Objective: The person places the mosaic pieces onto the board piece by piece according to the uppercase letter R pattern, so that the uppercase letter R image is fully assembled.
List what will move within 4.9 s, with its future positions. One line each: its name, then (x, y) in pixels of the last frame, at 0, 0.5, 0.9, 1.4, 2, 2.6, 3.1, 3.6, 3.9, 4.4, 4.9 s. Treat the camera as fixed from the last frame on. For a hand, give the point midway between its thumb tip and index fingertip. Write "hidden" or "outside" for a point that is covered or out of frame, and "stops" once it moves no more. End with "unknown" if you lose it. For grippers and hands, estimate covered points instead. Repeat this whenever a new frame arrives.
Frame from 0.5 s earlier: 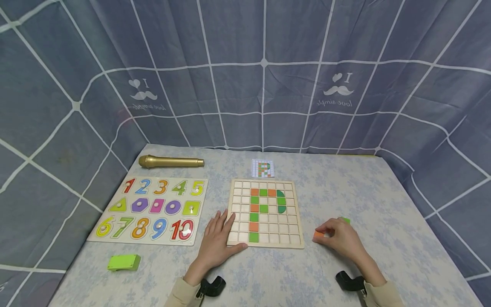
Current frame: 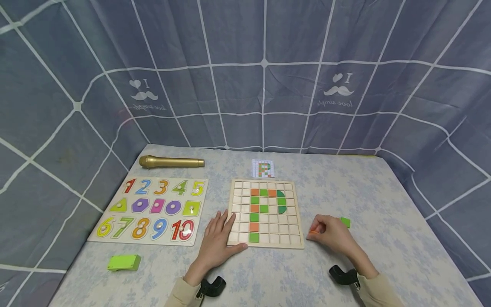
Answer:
orange square tile: (313, 234) (284, 207) (274, 208) stops
right hand: (307, 235) (278, 213) (269, 209) (269, 210) (272, 209) (303, 211) (320, 217) (324, 223) (324, 227) (324, 229) (316, 229)

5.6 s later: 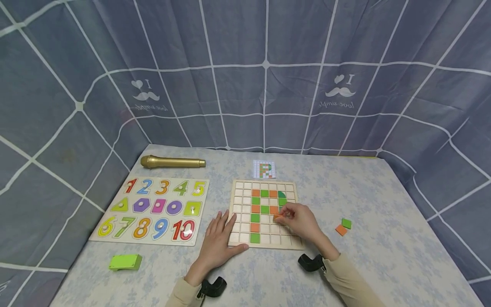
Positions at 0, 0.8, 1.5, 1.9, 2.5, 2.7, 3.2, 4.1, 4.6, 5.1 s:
orange square tile: (278, 217) (265, 218) stops
right hand: (275, 220) (262, 218) (263, 219) (263, 219) (279, 212) (295, 206) (329, 206) (342, 218) (343, 222) (343, 224)

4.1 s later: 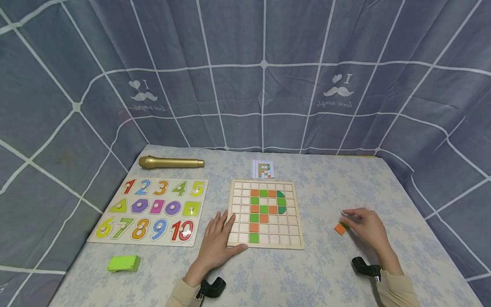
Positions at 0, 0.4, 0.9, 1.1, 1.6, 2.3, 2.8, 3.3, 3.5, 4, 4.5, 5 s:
green square tile: (345, 224) (345, 222) (345, 221) (345, 221) (342, 218) (284, 218) (273, 226) stops
right hand: (340, 217) (342, 221) (342, 223) (342, 224) (338, 221) (283, 221) (271, 227) (271, 228) (272, 228) (272, 229) (287, 218) (319, 212)

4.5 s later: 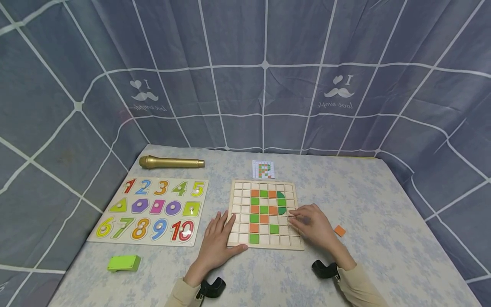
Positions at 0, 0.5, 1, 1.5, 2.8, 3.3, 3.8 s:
orange square tile: (340, 231) (340, 231) (340, 231) (340, 231) (332, 226) (294, 231) hidden
right hand: (287, 219) (319, 213) (334, 218) (334, 224) (324, 228) (290, 235) unknown

